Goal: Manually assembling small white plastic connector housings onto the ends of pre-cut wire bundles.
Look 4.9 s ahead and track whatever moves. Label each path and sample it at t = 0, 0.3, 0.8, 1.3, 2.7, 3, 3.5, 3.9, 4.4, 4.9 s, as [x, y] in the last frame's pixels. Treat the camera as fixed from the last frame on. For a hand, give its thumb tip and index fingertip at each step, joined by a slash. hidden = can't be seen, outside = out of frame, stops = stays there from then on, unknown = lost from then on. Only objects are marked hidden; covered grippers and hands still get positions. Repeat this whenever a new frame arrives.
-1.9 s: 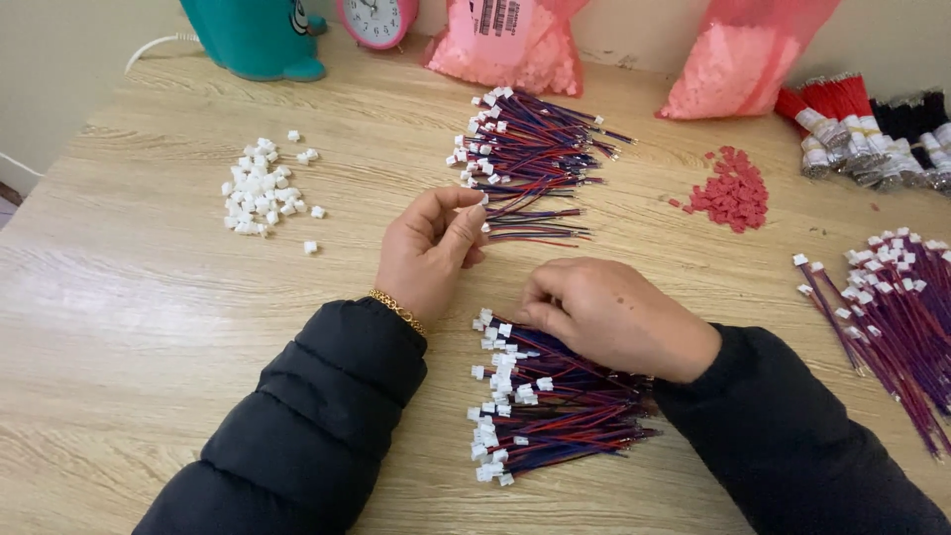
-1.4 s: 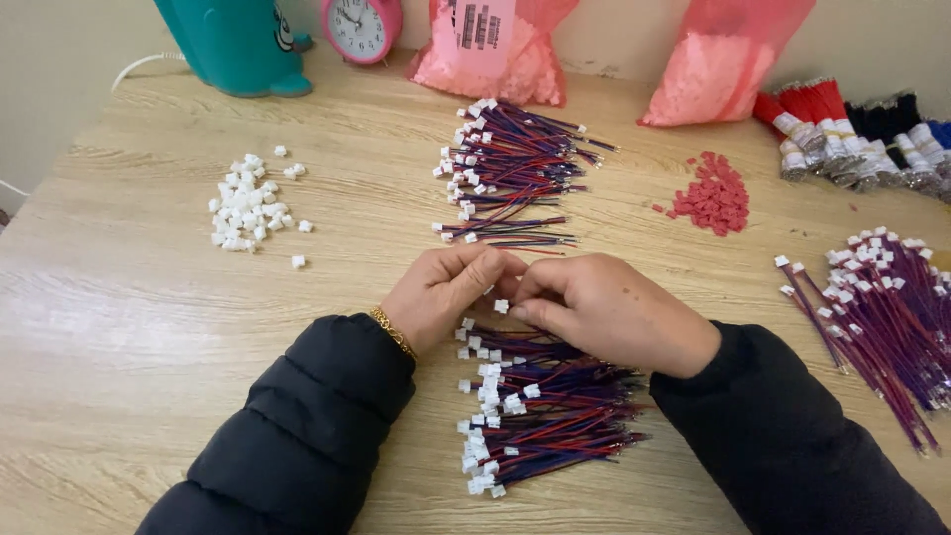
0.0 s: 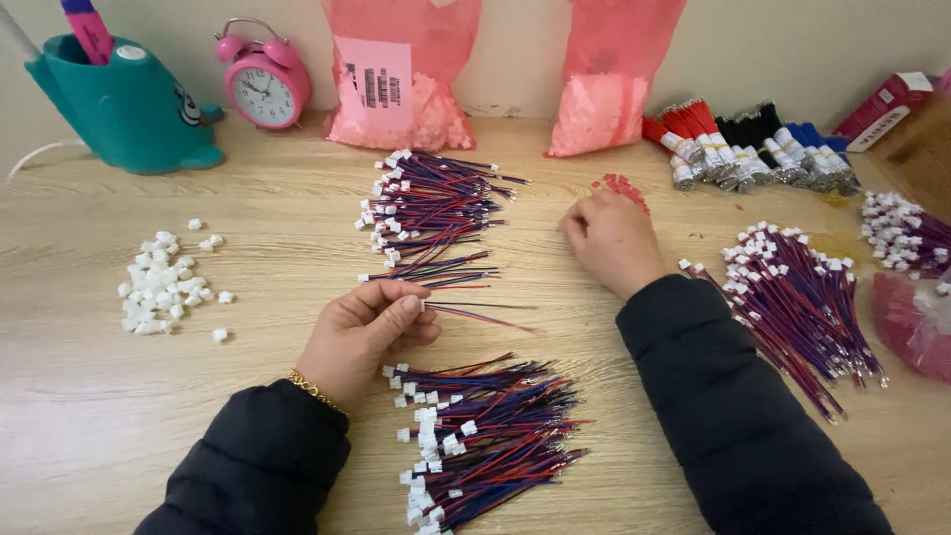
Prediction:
red and blue wires with white connector: [473, 312] [477, 305] [441, 303] [462, 308] [454, 300] [454, 299] [446, 316] [446, 318] [437, 318] [436, 317]
small red plastic clip: hidden [498, 223] [426, 303] [430, 303] [429, 302] [428, 303] [424, 317] [423, 319] [437, 320] [437, 319]
left hand: [414, 301]/[425, 296] [419, 302]/[428, 293] [422, 298]/[428, 289] [423, 292]/[423, 281] [420, 296]/[417, 271] [422, 296]/[424, 273] [424, 320]/[421, 277] [425, 321]/[425, 282] [434, 322]/[422, 274] [432, 317]/[422, 273]
right hand: [567, 220]/[573, 224] [511, 240]/[498, 227] [443, 303]/[432, 300] [436, 312]/[421, 289] [440, 310]/[429, 299] [438, 307]/[427, 300] [433, 321]/[426, 316] [431, 324]/[426, 319] [439, 326]/[433, 319] [437, 323]/[434, 317]

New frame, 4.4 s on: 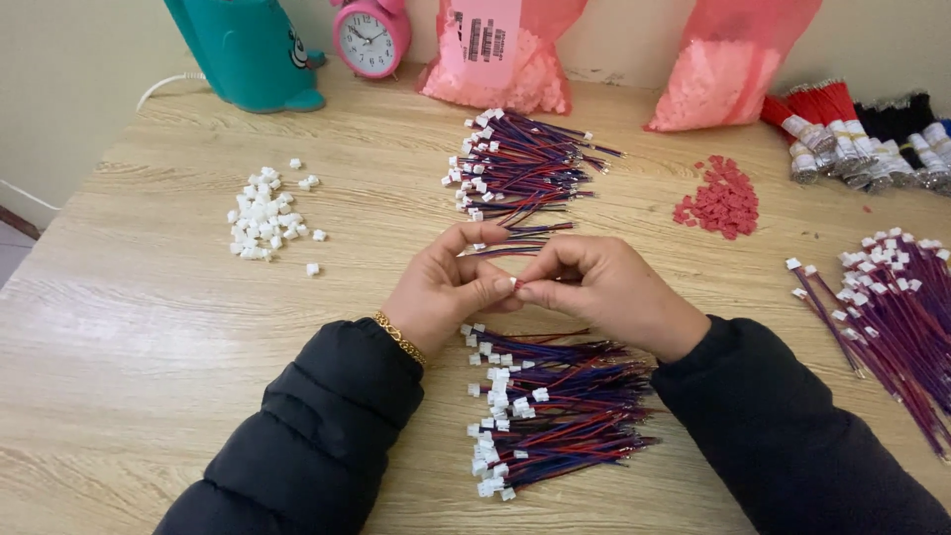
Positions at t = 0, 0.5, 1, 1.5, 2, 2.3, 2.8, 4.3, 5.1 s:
red and blue wires with white connector: [517, 282] [517, 281] [521, 293] [544, 275] [529, 314] [523, 293] [526, 307] [526, 302] [516, 276]
left hand: [514, 286]/[505, 237] [512, 281]/[505, 237] [517, 294]/[520, 245] [513, 282]/[506, 229] [532, 318]/[536, 258] [519, 293]/[521, 234] [525, 307]/[528, 246] [528, 303]/[531, 234] [518, 282]/[518, 212]
right hand: [520, 290]/[515, 282] [519, 287]/[516, 280] [515, 293]/[512, 289] [511, 284]/[506, 279] [519, 317]/[522, 319] [525, 292]/[520, 292] [525, 297]/[520, 297] [521, 296]/[518, 303] [523, 269]/[515, 275]

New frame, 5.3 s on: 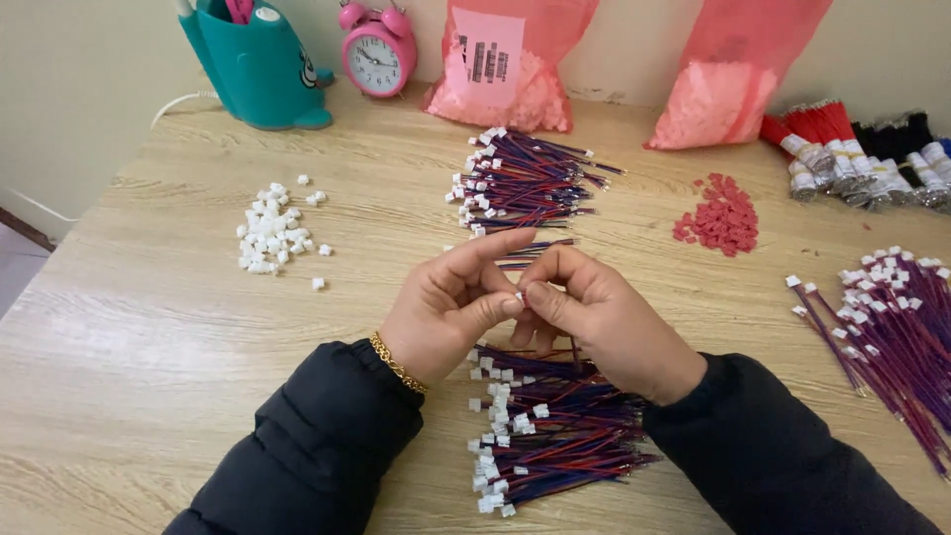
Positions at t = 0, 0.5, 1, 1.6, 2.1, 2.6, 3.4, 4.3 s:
red and blue wires with white connector: [523, 299] [528, 295] [525, 298] [528, 299] [521, 299] [519, 314] [515, 305] [521, 319]
small red plastic clip: [525, 299] [522, 295] [522, 299] [523, 299] [522, 299] [520, 314] [518, 307] [524, 320]
left hand: [522, 302]/[523, 233] [515, 293]/[502, 210] [514, 301]/[505, 219] [516, 306]/[512, 225] [518, 307]/[516, 227] [524, 318]/[533, 245] [517, 309]/[515, 231] [523, 322]/[529, 250]
right hand: [526, 293]/[516, 298] [522, 297]/[512, 287] [515, 305]/[507, 303] [517, 305]/[513, 296] [515, 306]/[518, 293] [516, 325]/[519, 318] [518, 313]/[511, 300] [516, 324]/[520, 310]

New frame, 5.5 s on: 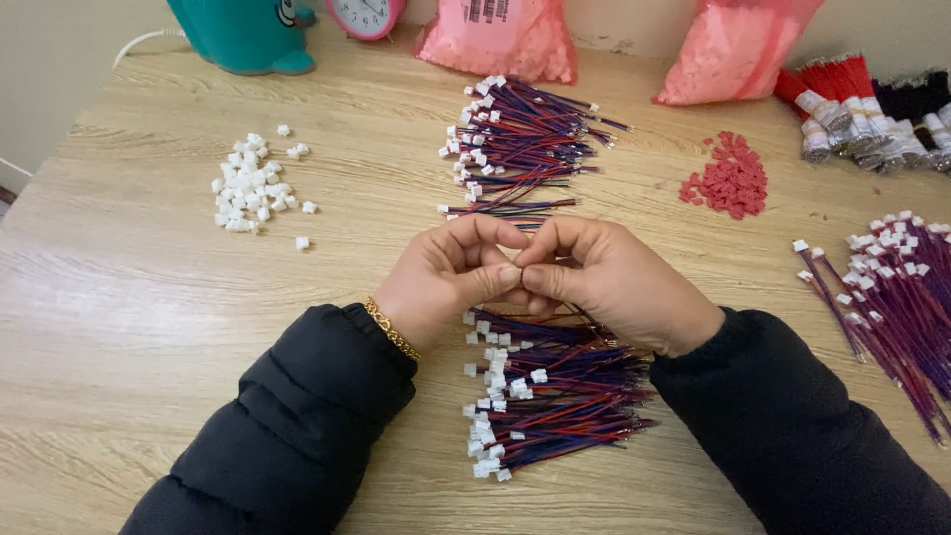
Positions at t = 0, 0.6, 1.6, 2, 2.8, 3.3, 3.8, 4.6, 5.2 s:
red and blue wires with white connector: [568, 305] [558, 288] [573, 324] [569, 326] [568, 292] [528, 248] [525, 243] [523, 240] [520, 232]
small red plastic clip: hidden [519, 251] hidden hidden [521, 241] [520, 237] [518, 237] [519, 236] [523, 230]
left hand: [522, 275]/[525, 241] [512, 242]/[519, 224] [522, 254]/[530, 234] [518, 252]/[526, 232] [512, 244]/[520, 226] [509, 240]/[517, 221] [511, 242]/[519, 223] [510, 239]/[519, 219] [512, 238]/[524, 210]
right hand: [517, 278]/[524, 273] [521, 245]/[524, 250] [531, 243]/[528, 247] [526, 244]/[525, 244] [527, 229]/[527, 252] [518, 253]/[514, 237] [524, 245]/[520, 244] [530, 238]/[523, 243] [536, 233]/[531, 229]

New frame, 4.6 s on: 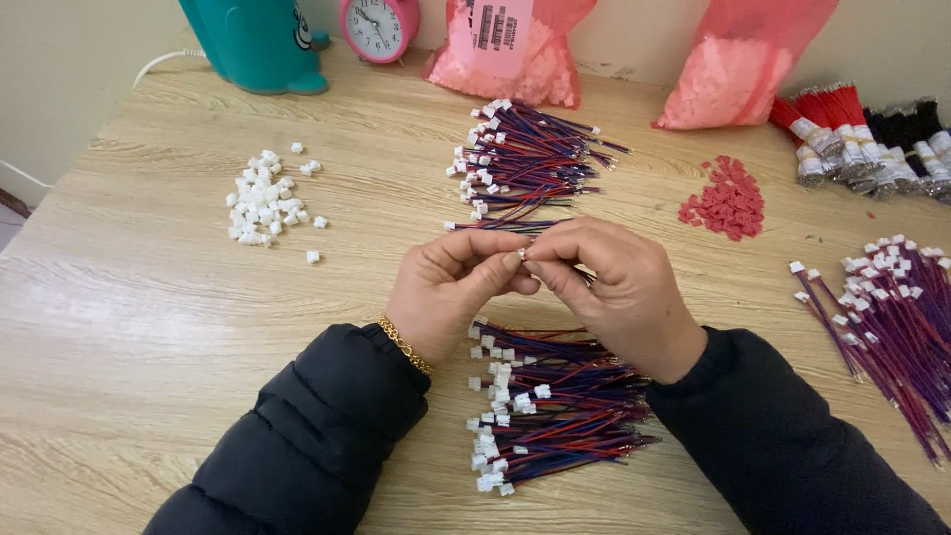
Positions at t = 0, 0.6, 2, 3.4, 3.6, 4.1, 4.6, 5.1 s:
red and blue wires with white connector: [529, 259] [527, 251] [564, 297] [536, 272] [534, 270] [532, 259] [546, 264] [544, 260]
left hand: [517, 257]/[526, 238] [518, 256]/[530, 230] [524, 262]/[535, 241] [525, 270]/[537, 251] [525, 270]/[536, 250] [509, 258]/[518, 233] [518, 260]/[526, 247] [512, 250]/[520, 258]

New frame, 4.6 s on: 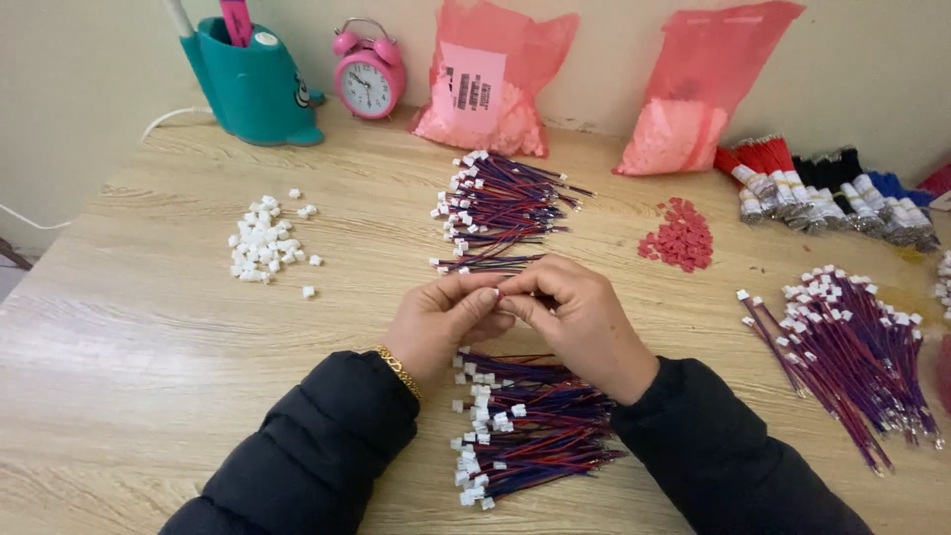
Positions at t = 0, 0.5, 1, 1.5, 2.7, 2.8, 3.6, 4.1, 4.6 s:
left hand: [496, 293]/[504, 281] [490, 284]/[498, 291] [498, 291]/[512, 289] [493, 287]/[505, 296] [499, 292]/[506, 305] stops

